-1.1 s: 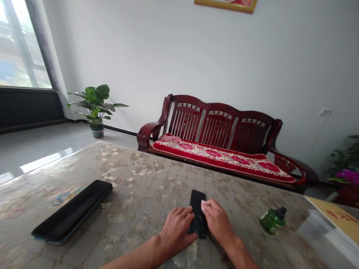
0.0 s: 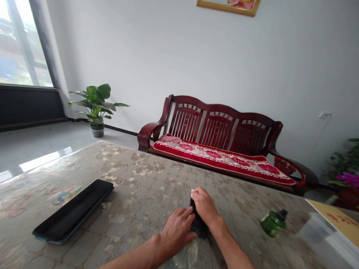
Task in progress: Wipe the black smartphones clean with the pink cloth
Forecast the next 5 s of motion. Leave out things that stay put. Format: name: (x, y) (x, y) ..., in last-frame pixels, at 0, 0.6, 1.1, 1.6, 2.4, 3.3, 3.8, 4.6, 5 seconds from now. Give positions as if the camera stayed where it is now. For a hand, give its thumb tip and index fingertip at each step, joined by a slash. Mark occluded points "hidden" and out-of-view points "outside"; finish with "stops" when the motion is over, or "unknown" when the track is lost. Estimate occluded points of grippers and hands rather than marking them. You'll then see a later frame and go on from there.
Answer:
black smartphone with dark blue back: (197, 217) (199, 213) (198, 210) (198, 210) (197, 202) (190, 205) (189, 205) (193, 204) (193, 203)
small pink cloth: (193, 193) (199, 197) (204, 201) (201, 201) (206, 198) (195, 201) (195, 200) (208, 194) (206, 195)
left hand: (195, 237)/(196, 220) (196, 238)/(195, 219) (189, 227)/(194, 214) (202, 234)/(195, 213) (187, 215)/(195, 207) (181, 209)/(189, 206) (180, 208)/(189, 204) (183, 205)/(187, 202) (185, 205)/(189, 202)
right hand: (197, 195)/(192, 199) (201, 200)/(195, 201) (205, 204)/(199, 205) (202, 204)/(197, 204) (208, 204)/(203, 196) (199, 207)/(192, 199) (198, 206)/(191, 199) (209, 200)/(203, 194) (208, 201)/(201, 195)

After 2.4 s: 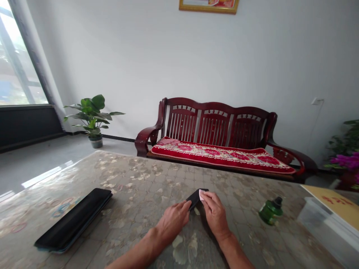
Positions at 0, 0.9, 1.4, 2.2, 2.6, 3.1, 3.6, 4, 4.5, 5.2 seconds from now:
black smartphone with dark blue back: (194, 200) (187, 203) (187, 203) (191, 202) (190, 201) (195, 199) (204, 196) (202, 194) (200, 190) (200, 199)
small pink cloth: (202, 194) (191, 198) (191, 197) (203, 191) (202, 192) (206, 190) (212, 191) (211, 191) (212, 187) (205, 186)
left hand: (186, 213)/(193, 205) (179, 208)/(187, 204) (178, 208)/(187, 202) (181, 204)/(185, 200) (182, 204)/(186, 201) (187, 201)/(190, 200) (202, 198)/(200, 198) (199, 194)/(197, 197) (196, 191)/(197, 191) (199, 189)/(200, 188)
right hand: (204, 200)/(199, 193) (195, 204)/(188, 196) (194, 203)/(187, 197) (205, 196)/(199, 191) (204, 197)/(197, 192) (208, 195)/(202, 190) (216, 193)/(210, 189) (214, 192)/(209, 190) (215, 191)/(212, 187) (209, 193)/(204, 186)

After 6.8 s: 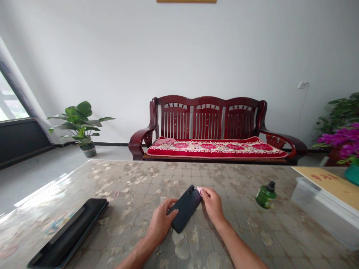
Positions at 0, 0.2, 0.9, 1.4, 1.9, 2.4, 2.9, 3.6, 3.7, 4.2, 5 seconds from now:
black smartphone with dark blue back: (185, 208) (190, 214) (196, 215) (196, 216) (196, 215) (196, 215) (197, 216) (195, 216) (194, 217) (194, 216) (196, 214)
small pink cloth: (199, 190) (199, 191) (195, 192) (195, 201) (194, 196) (193, 194) (194, 192) (193, 206) (192, 207) (191, 206) (198, 193)
left hand: (176, 211)/(179, 203) (182, 228)/(187, 209) (190, 244)/(196, 217) (192, 247)/(195, 222) (195, 242)/(196, 221) (195, 241)/(197, 221) (194, 241)/(196, 221) (195, 242)/(196, 224) stops
right hand: (202, 190)/(198, 189) (201, 190)/(197, 189) (197, 193)/(193, 193) (198, 205)/(192, 205) (196, 198)/(190, 201) (196, 196)/(191, 199) (196, 194)/(191, 197) (195, 207)/(190, 209) (195, 210)/(188, 211) (194, 209)/(188, 211) (199, 193)/(195, 199)

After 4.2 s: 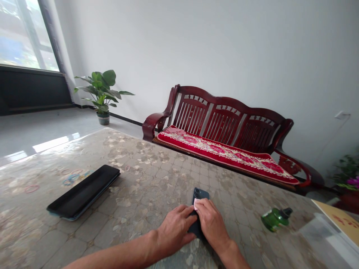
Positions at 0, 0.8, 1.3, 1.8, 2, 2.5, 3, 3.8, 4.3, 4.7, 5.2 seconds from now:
black smartphone with dark blue back: (197, 214) (200, 213) (200, 213) (198, 211) (197, 212) (197, 208) (197, 206) (200, 207) (199, 207) (199, 202) (198, 203)
small pink cloth: (196, 203) (205, 192) (206, 195) (198, 197) (195, 204) (195, 205) (200, 206) (207, 194) (200, 195) (198, 209) (197, 211)
left hand: (194, 238)/(197, 224) (194, 236)/(196, 221) (194, 236)/(196, 221) (193, 233)/(195, 225) (193, 232)/(193, 226) (193, 226)/(192, 224) (192, 226)/(192, 223) (192, 226)/(193, 222) (192, 226)/(192, 223) (192, 225)/(193, 223) (187, 200)/(206, 197)
right hand: (199, 207)/(193, 207) (207, 193)/(200, 197) (208, 196)/(202, 200) (201, 200)/(195, 203) (199, 206)/(193, 210) (198, 207)/(192, 209) (204, 208)/(197, 210) (207, 194)/(202, 201) (201, 196)/(196, 203) (200, 215)/(193, 214) (200, 216)/(193, 215)

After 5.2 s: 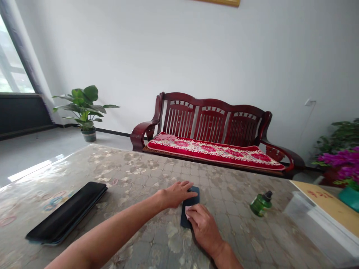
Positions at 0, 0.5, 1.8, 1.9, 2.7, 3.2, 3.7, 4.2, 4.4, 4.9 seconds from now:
black smartphone with dark blue back: (190, 204) (190, 204) (188, 213) (188, 212) (188, 212) (188, 211) (189, 211) (191, 211) (188, 214) (190, 211)
small pink cloth: (188, 211) (192, 208) (188, 202) (189, 194) (187, 205) (191, 200) (195, 200) (194, 194) (183, 192) (197, 196)
left hand: (178, 203)/(197, 197) (180, 204)/(194, 194) (183, 235)/(184, 228) (183, 235)/(184, 227) (184, 233)/(184, 228) (185, 233)/(188, 224) stops
right hand: (191, 215)/(185, 216) (195, 211)/(188, 212) (191, 204)/(185, 207) (192, 198)/(186, 200) (190, 207)/(184, 210) (194, 203)/(188, 206) (198, 200)/(192, 203) (196, 194)/(190, 197) (187, 195)/(181, 198) (199, 199)/(194, 202)

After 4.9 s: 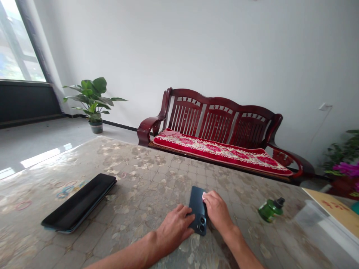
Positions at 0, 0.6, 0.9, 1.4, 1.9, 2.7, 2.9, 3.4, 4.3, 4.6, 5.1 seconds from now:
black smartphone with dark blue back: (197, 210) (197, 209) (199, 206) (195, 201) (190, 200) (190, 194) (187, 194) (184, 188) (208, 224) (270, 246) (292, 242)
small pink cloth: (204, 196) (205, 195) (204, 195) (208, 194) (202, 190) (205, 184) (205, 191) (207, 200) stops
left hand: (192, 232)/(194, 224) (195, 230)/(195, 222) (206, 235)/(199, 209) (190, 223)/(197, 205) (180, 210)/(185, 205) (178, 201)/(180, 200) (178, 195)/(180, 196) (180, 180)/(178, 182) (190, 193)/(189, 192) (182, 194)/(181, 189) (181, 198)/(181, 195)
right hand: (206, 199)/(201, 202) (207, 196)/(201, 196) (207, 196)/(202, 193) (212, 196)/(206, 192) (203, 195)/(197, 187) (208, 188)/(203, 185) (209, 191)/(203, 190) (212, 194)/(208, 193) (217, 242)/(215, 207) (272, 261)/(278, 233) (293, 252)/(305, 242)

